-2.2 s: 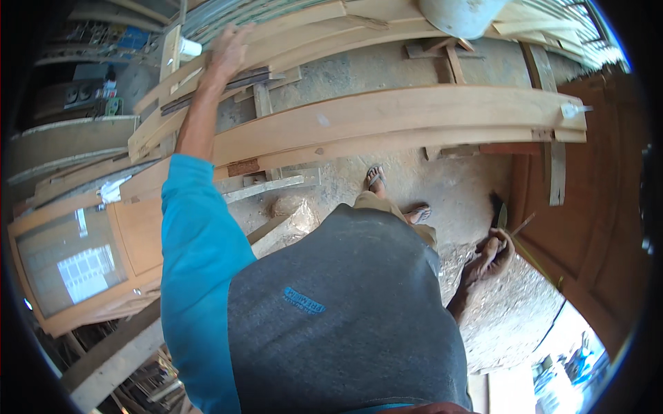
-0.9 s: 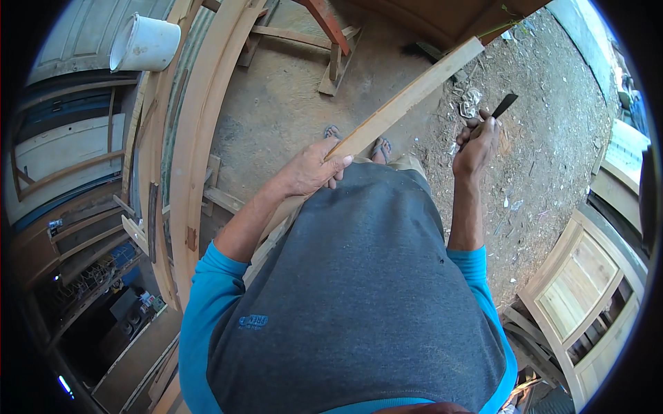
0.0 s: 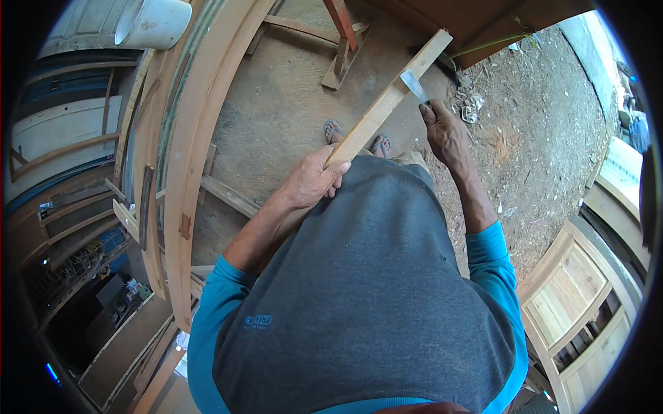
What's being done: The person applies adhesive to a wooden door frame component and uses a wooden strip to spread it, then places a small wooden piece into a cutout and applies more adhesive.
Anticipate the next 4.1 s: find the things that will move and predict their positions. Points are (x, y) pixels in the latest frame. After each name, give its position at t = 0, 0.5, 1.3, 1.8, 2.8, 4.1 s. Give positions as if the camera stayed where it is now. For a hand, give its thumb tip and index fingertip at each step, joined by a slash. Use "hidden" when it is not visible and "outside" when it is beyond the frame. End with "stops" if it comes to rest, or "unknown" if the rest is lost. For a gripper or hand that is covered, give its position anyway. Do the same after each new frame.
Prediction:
long thin wooden strip: (345, 150) (349, 155) (351, 171) (348, 154) (338, 164) (267, 115)
metal putty knife: (422, 96) (431, 88) (479, 68) (383, 142) (385, 129) (316, 26)
left hand: (349, 162)/(342, 169) (353, 168)/(345, 175) (354, 182)/(352, 185) (342, 159)/(355, 175) (313, 141)/(354, 160) (268, 131)/(266, 115)
right hand: (411, 120)/(419, 121) (430, 107)/(437, 105) (478, 83)/(476, 94) (399, 145)/(407, 135) (402, 134)/(412, 132) (301, 33)/(308, 42)

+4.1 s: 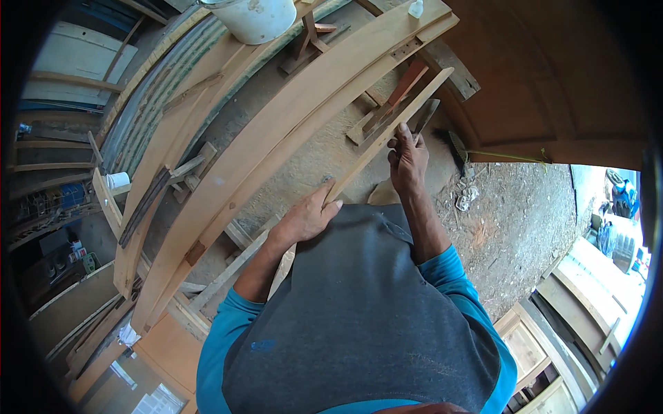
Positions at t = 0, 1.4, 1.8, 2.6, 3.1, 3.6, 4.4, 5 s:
long thin wooden strip: (340, 184) (322, 126) (322, 123) (345, 114) (348, 110) (350, 108) (347, 105) (334, 116)
metal putty knife: (421, 124) (423, 66) (424, 64) stops
left hand: (338, 203)/(333, 180) (304, 128)/(311, 126) (305, 130)/(311, 125) (345, 106)/(347, 104) (348, 100)/(344, 97) (354, 95)/(352, 92) (354, 86)/(352, 87) (355, 84)/(354, 85)
right hand: (406, 123)/(404, 131) (403, 63)/(400, 71) (404, 62)/(401, 71) (410, 60)/(408, 66) (406, 63)/(404, 66) stops

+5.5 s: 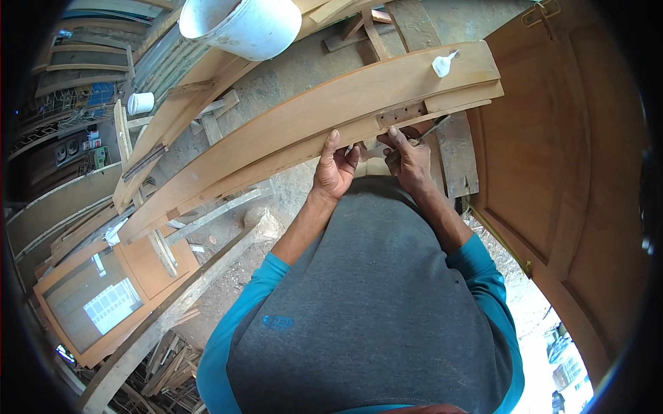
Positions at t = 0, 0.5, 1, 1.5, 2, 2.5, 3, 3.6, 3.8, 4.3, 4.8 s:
long thin wooden strip: (309, 153) (315, 152) (305, 149) (305, 152) (307, 164) (303, 171) (304, 171) (308, 158) (307, 158) (302, 170) (298, 170)
metal putty knife: (427, 132) (429, 132) (429, 128) (459, 146) (452, 150) stops
small white glue bottle: (442, 65) (442, 65) (442, 65) (442, 65) (442, 65) (442, 65) (451, 69) hidden hidden (456, 65) (444, 62)
left hand: (334, 132)/(340, 128) (355, 169)/(340, 130) (345, 146)/(348, 82) (346, 145)/(345, 83) (363, 149)/(356, 85) (366, 147)/(359, 88) (362, 150)/(356, 88) (358, 147)/(353, 83) (357, 145)/(352, 83) (357, 146)/(353, 85) (364, 150)/(358, 89)
right hand: (392, 130)/(387, 133) (392, 129)/(390, 132) (394, 129)/(390, 130) (453, 167)/(463, 151) (461, 95)/(478, 79) outside (446, 70)/(475, 65) unknown

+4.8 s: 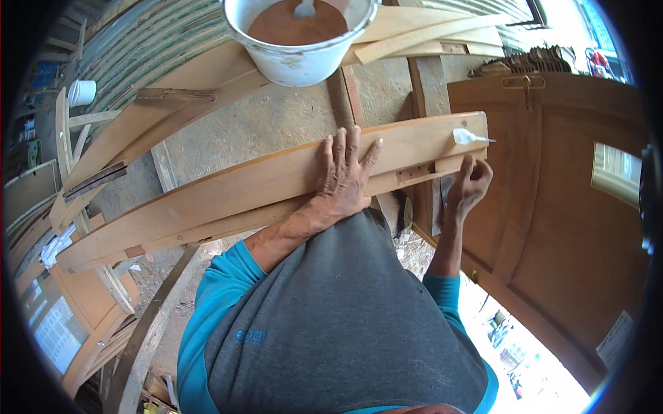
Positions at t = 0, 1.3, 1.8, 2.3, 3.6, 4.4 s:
long thin wooden strip: (302, 210) (307, 208) (289, 212) (291, 217) (302, 207) (303, 206)
right hand: (463, 154)/(474, 157) (455, 142)/(478, 140) (310, 1)/outside (274, 14)/(275, 9) (431, 165)/(429, 162) (436, 166)/(435, 164)

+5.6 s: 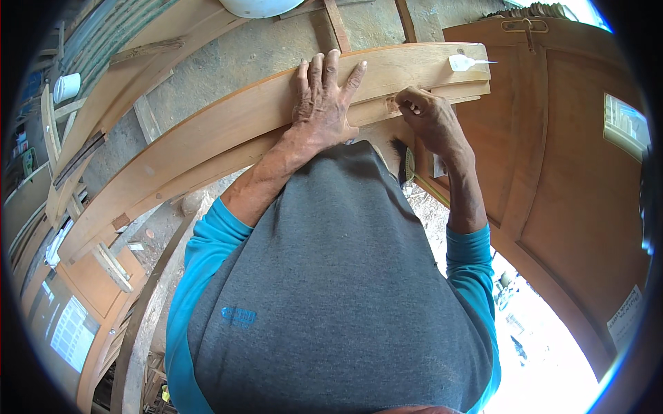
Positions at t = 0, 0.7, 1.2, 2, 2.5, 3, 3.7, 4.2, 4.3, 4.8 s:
left hand: (363, 128)/(363, 64) (359, 128)/(363, 64) (362, 130)/(363, 64) (356, 127)/(363, 64) (358, 127)/(362, 64) (349, 125)/(364, 62) (355, 130)/(362, 63) unknown
right hand: (403, 106)/(401, 102) (418, 102)/(416, 98) (423, 101)/(422, 95) (428, 106)/(431, 90) (407, 116)/(429, 94) (381, 125)/(407, 96) (379, 129)/(399, 103) (395, 117)/(418, 94) (395, 116)/(418, 93) (390, 124)/(411, 99)

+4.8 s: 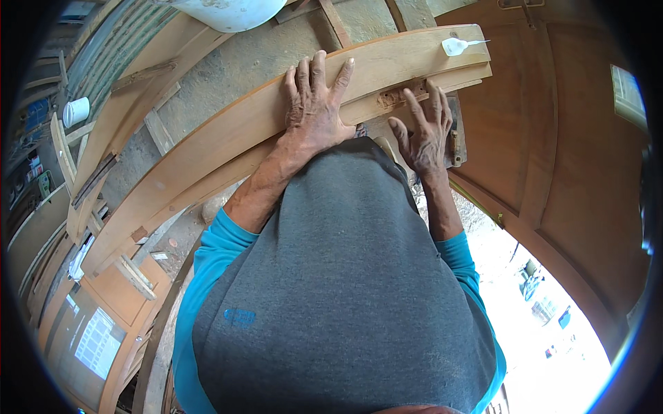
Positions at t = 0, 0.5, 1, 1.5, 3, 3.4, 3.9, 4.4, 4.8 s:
right hand: (390, 119)/(408, 90) (410, 108)/(426, 91) (405, 108)/(421, 92) (408, 104)/(423, 88) (366, 131)/(385, 97) (364, 135)/(383, 97) (368, 130)/(386, 96) (376, 122)/(399, 90) (400, 104)/(427, 81)

